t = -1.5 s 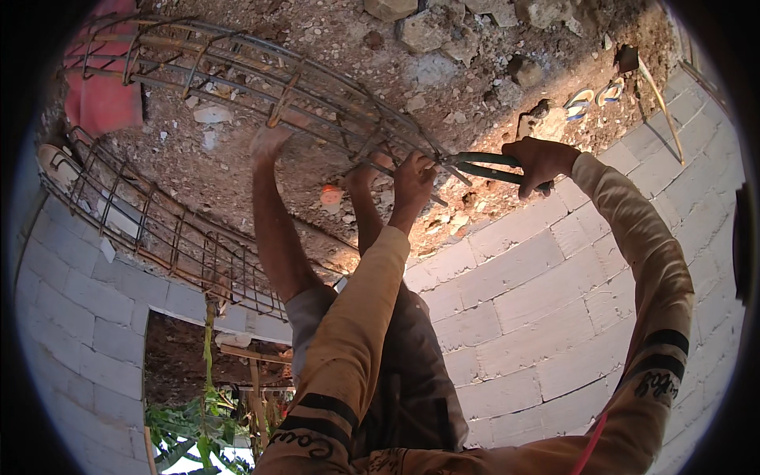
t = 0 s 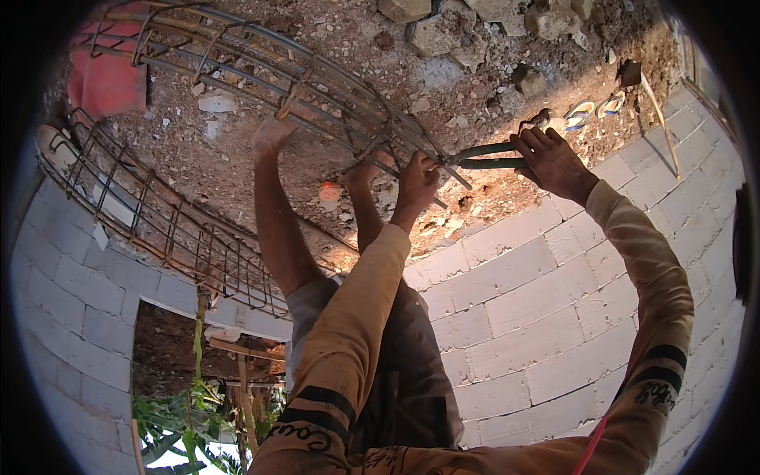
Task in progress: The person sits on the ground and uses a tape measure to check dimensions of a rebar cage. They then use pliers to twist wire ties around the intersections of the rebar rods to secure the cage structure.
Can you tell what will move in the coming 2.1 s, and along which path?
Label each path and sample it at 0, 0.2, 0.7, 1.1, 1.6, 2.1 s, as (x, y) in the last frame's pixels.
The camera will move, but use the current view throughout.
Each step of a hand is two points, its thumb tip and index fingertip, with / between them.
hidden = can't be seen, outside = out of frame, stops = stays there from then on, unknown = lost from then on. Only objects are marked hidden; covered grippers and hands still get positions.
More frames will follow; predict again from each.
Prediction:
green-handled pliers: (484, 157) (494, 172) (492, 166) (499, 163) (455, 76) (395, 40)
left hand: (435, 172)/(431, 156) (436, 173)/(432, 157) (437, 171)/(430, 158) (436, 172)/(425, 153) (399, 201)/(398, 184) (352, 191)/(352, 174)
right hand: (518, 171)/(519, 151) (518, 175)/(529, 184) (522, 178)/(516, 163) (522, 176)/(515, 181) (471, 118)/(470, 111) (423, 88)/(434, 62)

